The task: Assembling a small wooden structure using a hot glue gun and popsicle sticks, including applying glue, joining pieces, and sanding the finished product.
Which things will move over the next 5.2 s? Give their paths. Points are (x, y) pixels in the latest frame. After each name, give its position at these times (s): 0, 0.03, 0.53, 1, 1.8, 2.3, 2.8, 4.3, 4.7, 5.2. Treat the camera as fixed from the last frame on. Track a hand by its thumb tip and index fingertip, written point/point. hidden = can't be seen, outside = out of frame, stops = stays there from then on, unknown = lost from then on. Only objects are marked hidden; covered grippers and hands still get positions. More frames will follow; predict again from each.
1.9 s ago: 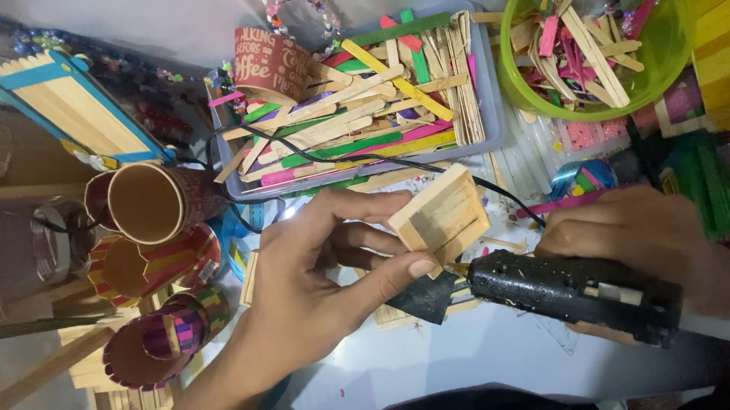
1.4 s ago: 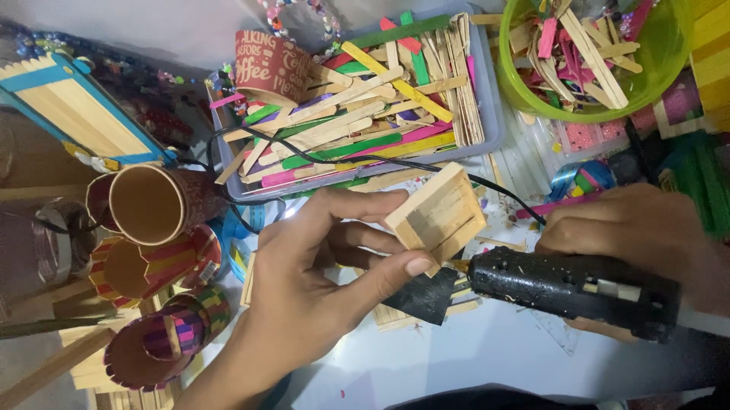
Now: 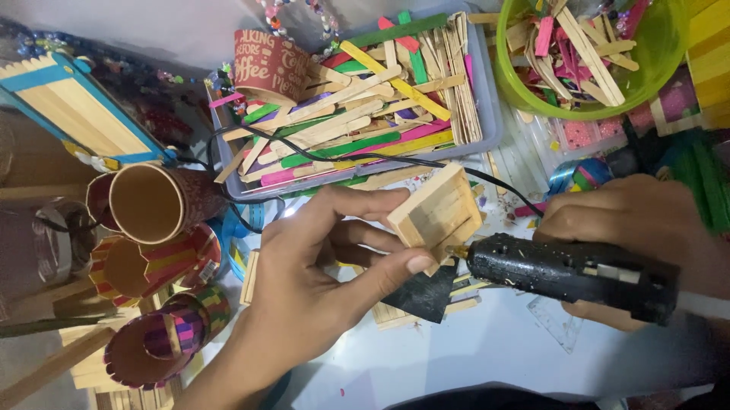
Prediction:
small square popsicle-stick tray: (437, 218) (438, 218) (453, 235) (408, 223) (403, 215) (430, 202) (466, 213) (473, 234) stops
black hot glue gun: (561, 273) (561, 273) (555, 265) (556, 280) (508, 177) stops
plain popsicle stick: hidden hidden hidden (425, 259) (425, 259) (453, 253) (486, 246) (481, 266) (482, 265) (485, 271)
left hand: (419, 262)/(401, 203) (421, 264)/(404, 205) (427, 262)/(427, 207) (391, 245)/(386, 201) (378, 246)/(369, 193) (415, 236)/(376, 213) (455, 249)/(416, 233) (482, 293)/(446, 247) (481, 298)/(459, 234) (427, 254)/(460, 232)
right hand: (553, 280)/(543, 249) (553, 281)/(541, 249) (548, 274)/(540, 238) (558, 269)/(534, 229) (470, 268)/(441, 250) (459, 286)/(452, 292) (578, 262)/(533, 238) (505, 281)/(503, 249) (504, 269)/(502, 242) (509, 284)/(509, 249)

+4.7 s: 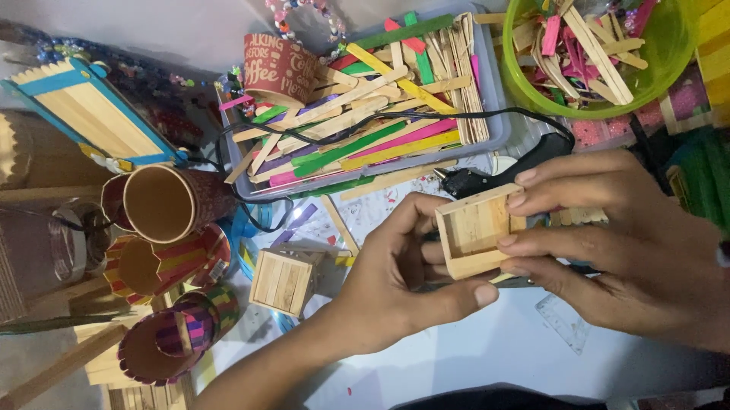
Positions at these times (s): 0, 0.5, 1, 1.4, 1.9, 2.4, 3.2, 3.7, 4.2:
small square popsicle-stick tray: (480, 231) (481, 235) (481, 233) (475, 232) (468, 223) (468, 219) (468, 220) (471, 224) (472, 227)
plain popsicle stick: (488, 262) (491, 268) (493, 266) (488, 265) (492, 256) (492, 248) (488, 248) (483, 253) (482, 255)
left hand: (487, 295)/(465, 232) (434, 251)/(466, 230) (468, 294)/(471, 236) (465, 284)/(462, 237) (450, 268)/(455, 228) (450, 256)/(462, 224) (443, 250)/(448, 245) (421, 230)/(451, 253) (423, 231)/(461, 239)
right hand: (510, 267)/(509, 240) (516, 282)/(515, 247) (520, 286)/(516, 247) (518, 281)/(524, 243) (538, 272)/(535, 232) (534, 266)/(527, 217) (538, 257)/(517, 216) (541, 265)/(520, 226) (548, 267)/(517, 233)

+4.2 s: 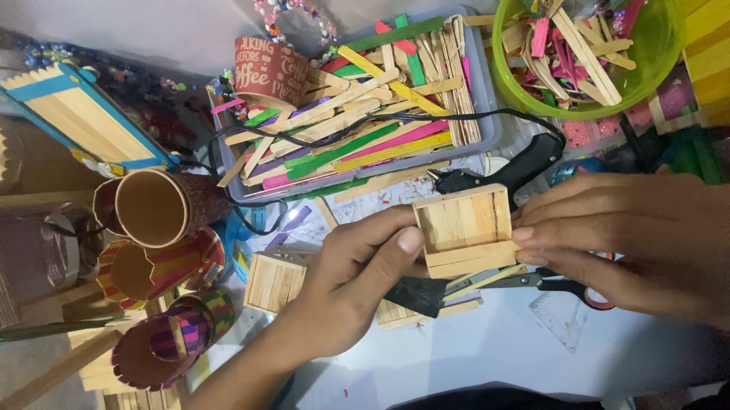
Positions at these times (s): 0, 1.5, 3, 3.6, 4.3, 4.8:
small square popsicle-stick tray: (464, 229) (467, 223) (511, 222) (497, 211) (481, 205) (490, 210)
plain popsicle stick: (473, 257) (482, 251) (507, 247) (481, 238) (467, 230) (471, 234)
left hand: (414, 233)/(453, 241) (418, 239)/(431, 260) (467, 299)/(452, 247) (448, 251)/(450, 220) (433, 240)/(421, 207) (450, 252)/(437, 224)
right hand: (540, 267)/(509, 234) (532, 247)/(523, 219) (534, 233)/(532, 157) (504, 251)/(503, 183) (520, 244)/(508, 175) (502, 251)/(501, 173)

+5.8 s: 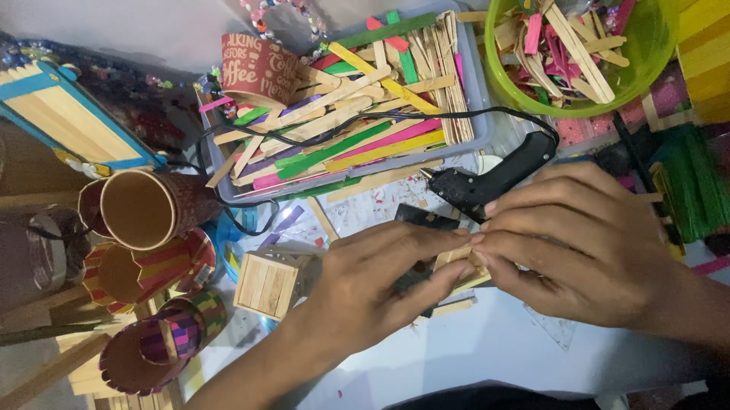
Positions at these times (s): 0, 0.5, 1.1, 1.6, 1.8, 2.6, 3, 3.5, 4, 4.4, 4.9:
small square popsicle-stick tray: (465, 262) (467, 256) (445, 233) (481, 241) (472, 249) (479, 255) (466, 255) (481, 244) (483, 249) (480, 256) (476, 242)
plain popsicle stick: (444, 257) (443, 263) (422, 250) (452, 243) (442, 250) hidden hidden hidden hidden hidden hidden
left hand: (471, 271)/(466, 240) (450, 265)/(450, 232) (414, 237)/(405, 198) (460, 296)/(451, 224) (448, 267)/(450, 229) (452, 271)/(476, 229) (445, 266)/(456, 227) (447, 284)/(448, 219) (451, 287)/(446, 226) (456, 291)/(459, 231) (446, 284)/(446, 225)
right hand: (474, 260)/(478, 243) (557, 225)/(553, 218) (490, 289)/(491, 234) (527, 259)/(505, 217) (505, 270)/(498, 224) (498, 249)/(485, 239) (478, 290)/(474, 221) (506, 238)/(497, 194) (509, 233)/(496, 208) (507, 241)/(496, 215) (494, 322)/(481, 195)

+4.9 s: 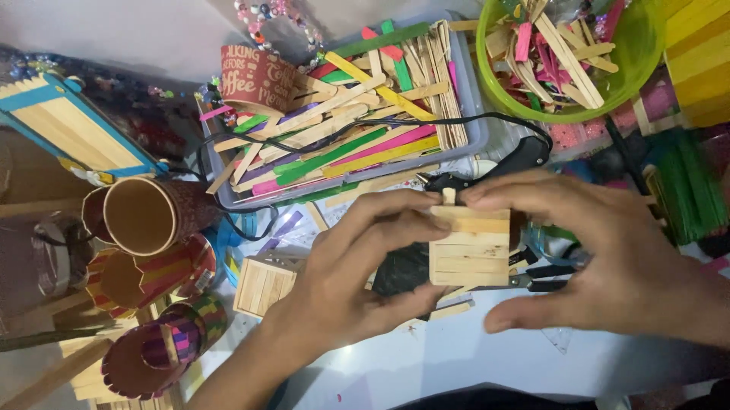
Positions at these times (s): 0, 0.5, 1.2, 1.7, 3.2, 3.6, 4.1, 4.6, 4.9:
small square popsicle-stick tray: (470, 246) (473, 250) (480, 253) (466, 278) (468, 247) (451, 234) (454, 232) (399, 231) (382, 240)
plain popsicle stick: hidden hidden hidden (460, 286) (447, 258) (430, 247) (436, 245) (378, 252) (363, 263)
black sandpaper square: (403, 277) (403, 277) (403, 277) (403, 277) (403, 277) (403, 277) (403, 277) (403, 277) (383, 314)
left hand: (440, 287)/(440, 229) (445, 287)/(459, 256) (452, 280)/(465, 248) (449, 277)/(454, 258) (451, 263)/(449, 238) (431, 244)/(426, 217) (453, 304)/(444, 199) (403, 313)/(363, 197) (384, 306)/(364, 219)
right hand: (491, 325)/(475, 199) (495, 307)/(474, 211) (514, 261)/(486, 224) (476, 280)/(469, 249) (475, 251)/(456, 214) (470, 255)/(469, 235) (480, 264)/(468, 259) (438, 337)/(407, 298) (424, 321)/(412, 321)

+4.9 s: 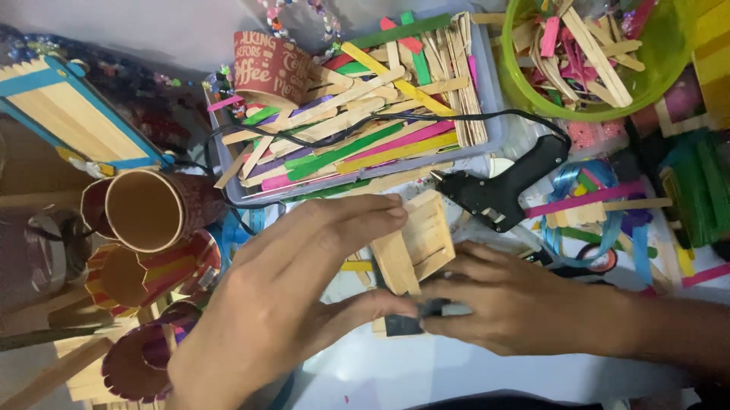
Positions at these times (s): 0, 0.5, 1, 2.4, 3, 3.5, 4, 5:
small square popsicle-stick tray: (415, 240) (400, 259) (396, 240) (387, 249) (399, 255) (396, 249) hidden hidden
plain popsicle stick: (396, 264) (377, 288) (372, 269) hidden hidden hidden hidden hidden
black sandpaper square: (411, 317) (410, 265) stops
pale yellow utility knife: hidden hidden (463, 339) (520, 262) (532, 238) (511, 235) (508, 232) (474, 256)
wooden panel with long protruding stick: (405, 320) (405, 320) (405, 320) (411, 242) (418, 230) (415, 232) (416, 237) (416, 230)
left hand: (416, 309)/(398, 218) (401, 327)/(375, 242) (396, 307)/(368, 223) (390, 272)/(385, 208) (342, 254)/(393, 228) (397, 273)/(381, 228) (342, 258)/(420, 197) (390, 238)/(427, 223)
right hand: (440, 322)/(427, 322) (467, 292)/(435, 282) (458, 353)/(451, 317) (519, 280)/(488, 241) (526, 263)/(493, 216) (529, 270)/(487, 213) (527, 258)/(484, 212) (505, 275)/(477, 253)

